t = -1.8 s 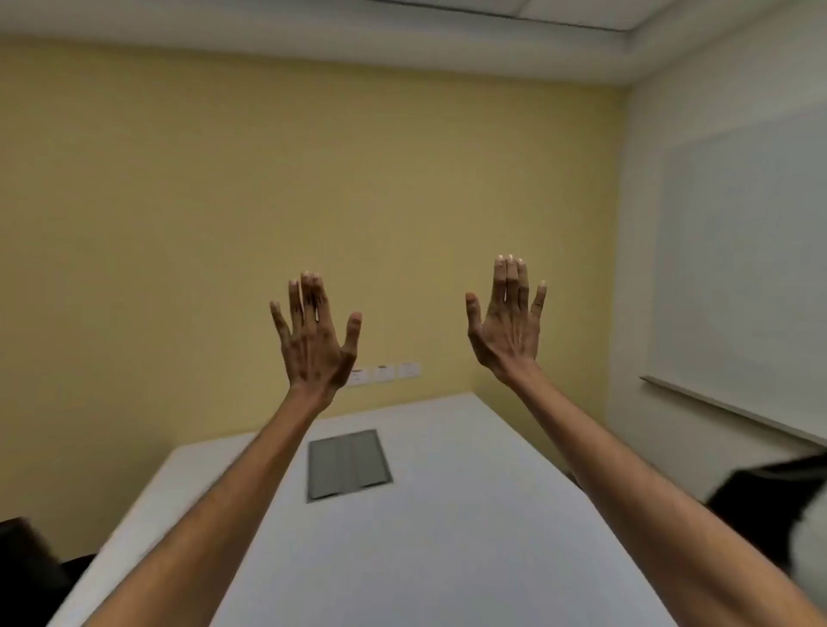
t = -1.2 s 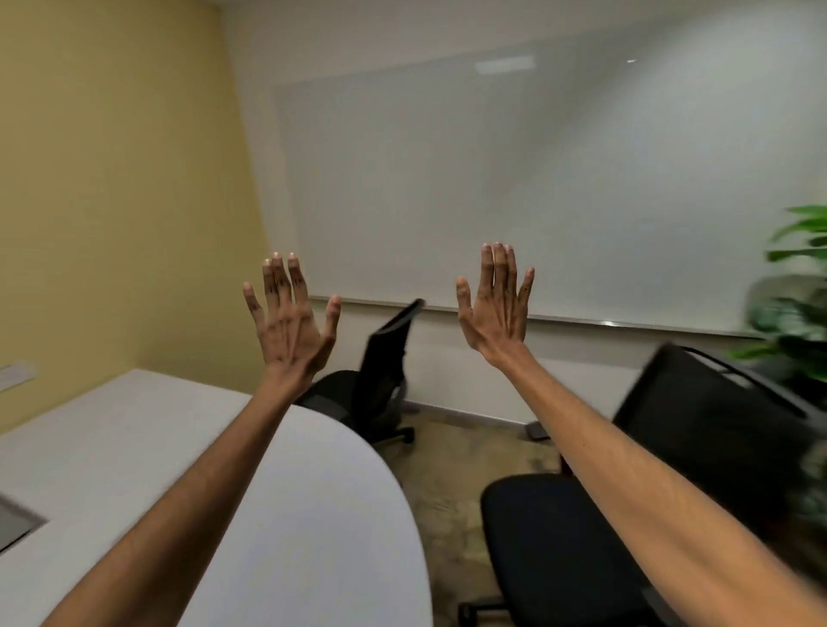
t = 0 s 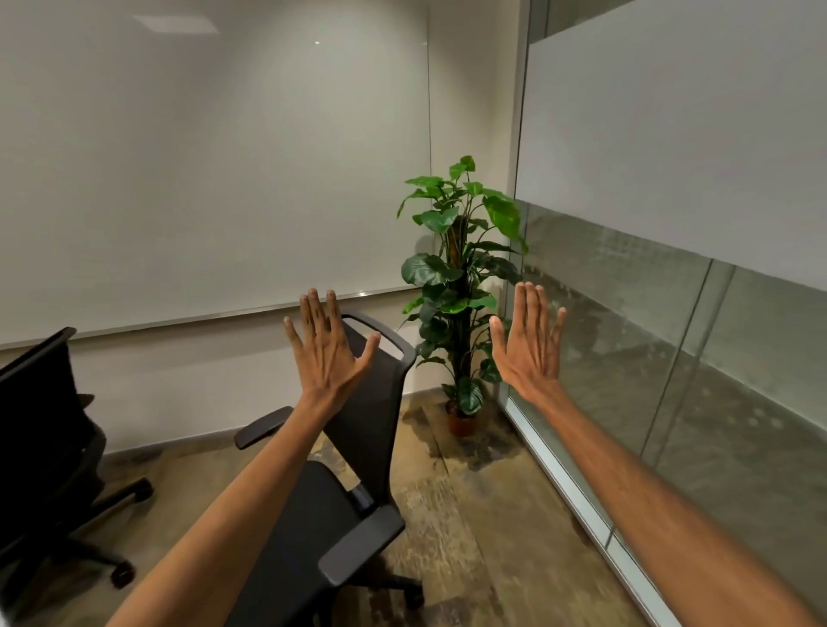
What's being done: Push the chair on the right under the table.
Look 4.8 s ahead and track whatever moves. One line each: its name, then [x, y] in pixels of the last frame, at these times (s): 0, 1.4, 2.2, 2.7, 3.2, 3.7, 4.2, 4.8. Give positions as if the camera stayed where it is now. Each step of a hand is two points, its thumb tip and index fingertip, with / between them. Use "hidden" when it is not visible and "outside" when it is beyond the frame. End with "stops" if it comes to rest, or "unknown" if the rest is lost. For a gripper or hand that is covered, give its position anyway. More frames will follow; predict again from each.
black office chair: [339, 478] [339, 478] [339, 454] [339, 462] [311, 481] [244, 506] [202, 526] [126, 547]
left hand: [375, 334]/[326, 294] [390, 298]/[354, 295] [394, 316]/[383, 334] [390, 344]/[396, 337] [359, 358]/[364, 358] [292, 372]/[296, 377] [232, 385]/[234, 392] [143, 402]/[144, 411]
right hand: [497, 319]/[526, 287] [423, 279]/[422, 261] [369, 327]/[374, 322] [371, 330]/[377, 318] [343, 344]/[335, 346] [275, 357]/[267, 359] [215, 367]/[211, 370] [121, 382]/[125, 380]

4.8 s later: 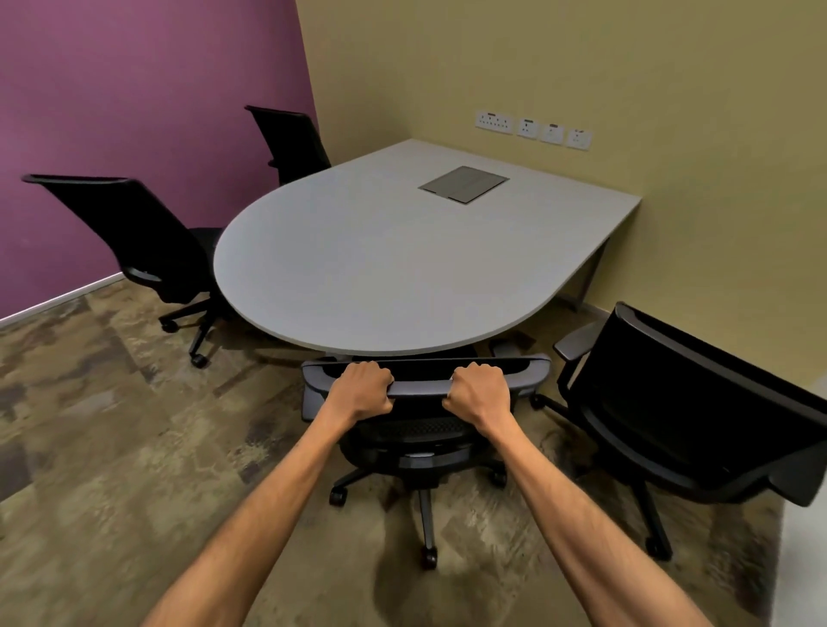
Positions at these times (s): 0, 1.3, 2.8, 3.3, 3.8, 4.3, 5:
black office chair: [420, 427] [439, 359] [442, 352] stops
black office chair: [691, 420] [691, 420] [662, 415] [664, 407] [677, 388] [693, 348] [699, 318]
left hand: [387, 396]/[379, 397] [424, 307]/[417, 311] [677, 366]/[672, 332] [670, 349]/[655, 344] [686, 335]/[672, 333] [699, 298]/[686, 296] [729, 282]/[717, 282]
right hand: [456, 391]/[467, 399] [479, 297]/[480, 302] [745, 398]/[783, 390] [778, 400]/[784, 406] [795, 372]/[794, 374] [793, 324]/[793, 327] [804, 288]/[800, 290]

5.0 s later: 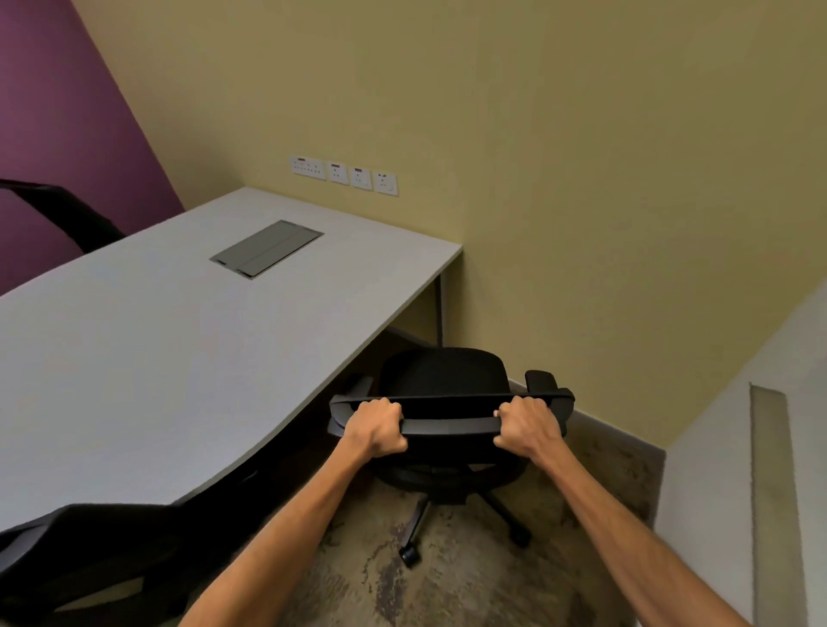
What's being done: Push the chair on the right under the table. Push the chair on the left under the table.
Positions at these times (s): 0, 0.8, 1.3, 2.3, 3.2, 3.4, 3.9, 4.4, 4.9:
black office chair: [447, 437] [452, 353] [446, 321] [426, 290] [386, 280] stops
left hand: [405, 437]/[396, 433] [439, 349]/[429, 352] [444, 306]/[436, 311] [422, 269]/[415, 276] [357, 316]/[308, 325] [280, 387]/[212, 419] outside unknown
right hand: [502, 427]/[507, 422] [500, 318]/[498, 314] [481, 274]/[471, 272] [448, 242]/[442, 242] [349, 270]/[328, 257] [276, 301]/[245, 285] outside outside unknown

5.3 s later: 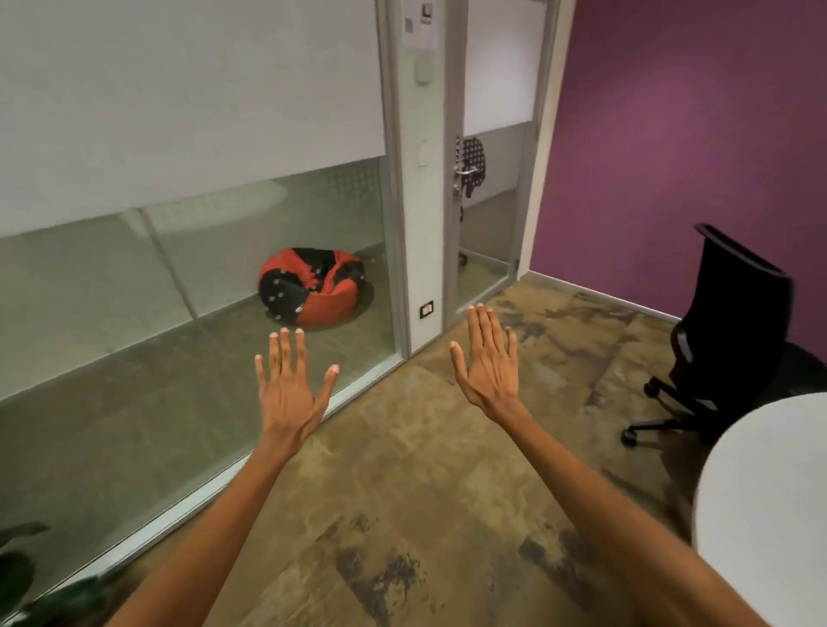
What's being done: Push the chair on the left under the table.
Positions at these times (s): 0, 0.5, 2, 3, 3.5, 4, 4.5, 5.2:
black office chair: [734, 339] [734, 339] [734, 339] [734, 311] [774, 308] [795, 297] outside outside
left hand: [333, 366]/[296, 334] [425, 254]/[408, 237] [673, 201]/[685, 190] [726, 230]/[728, 232] [777, 234]/[780, 236] [824, 232]/outside outside outside
right hand: [457, 343]/[475, 310] [515, 242]/[533, 225] [727, 226]/[742, 237] [741, 242]/[726, 246] [774, 237]/[757, 245] [789, 232]/[771, 233] [824, 235]/[806, 233] outside

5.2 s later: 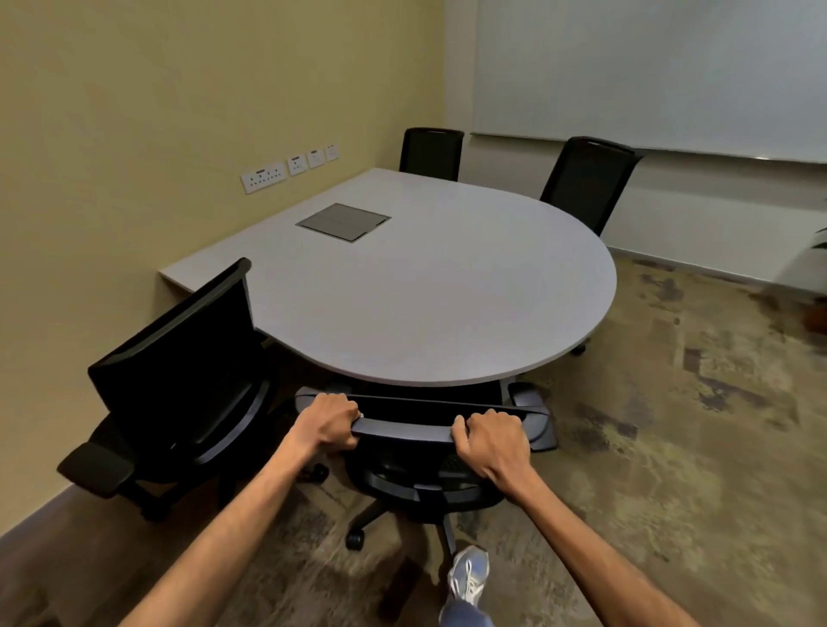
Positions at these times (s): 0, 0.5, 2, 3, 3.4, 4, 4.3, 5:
black office chair: [424, 452] [429, 428] [441, 388] [351, 382] stops
left hand: [353, 431]/[346, 425] [361, 412]/[358, 404] [404, 352]/[389, 346] [148, 360]/[91, 353] [122, 335]/[74, 333] [166, 333]/[148, 342] [149, 342]/[140, 353] [70, 375]/[64, 378]
right hand: [460, 422]/[484, 453] [470, 400]/[489, 422] [484, 330]/[496, 352] [253, 319]/[265, 308] [215, 295]/[225, 286] [213, 307]/[208, 297] [204, 306]/[209, 302] [165, 329]/[171, 327]

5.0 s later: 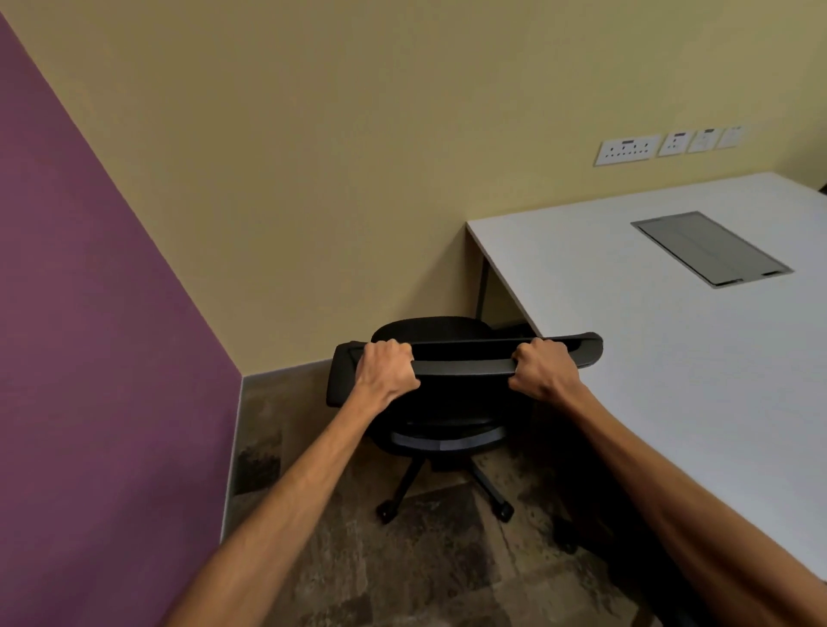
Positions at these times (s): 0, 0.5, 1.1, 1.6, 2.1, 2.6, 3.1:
black office chair: [450, 394] [437, 383] [454, 343] [459, 317] [471, 287] [488, 278] [481, 260]
left hand: [407, 376]/[400, 373] [379, 342]/[373, 343] [402, 285]/[403, 282] [417, 246]/[418, 244] [440, 221]/[441, 220] [462, 207]/[468, 215] [460, 213]/[463, 201]
right hand: [519, 375]/[525, 374] [478, 366]/[488, 370] [466, 321]/[476, 325] [453, 281]/[459, 289] [466, 249]/[463, 254] [490, 241]/[485, 243] [471, 226]/[488, 235]

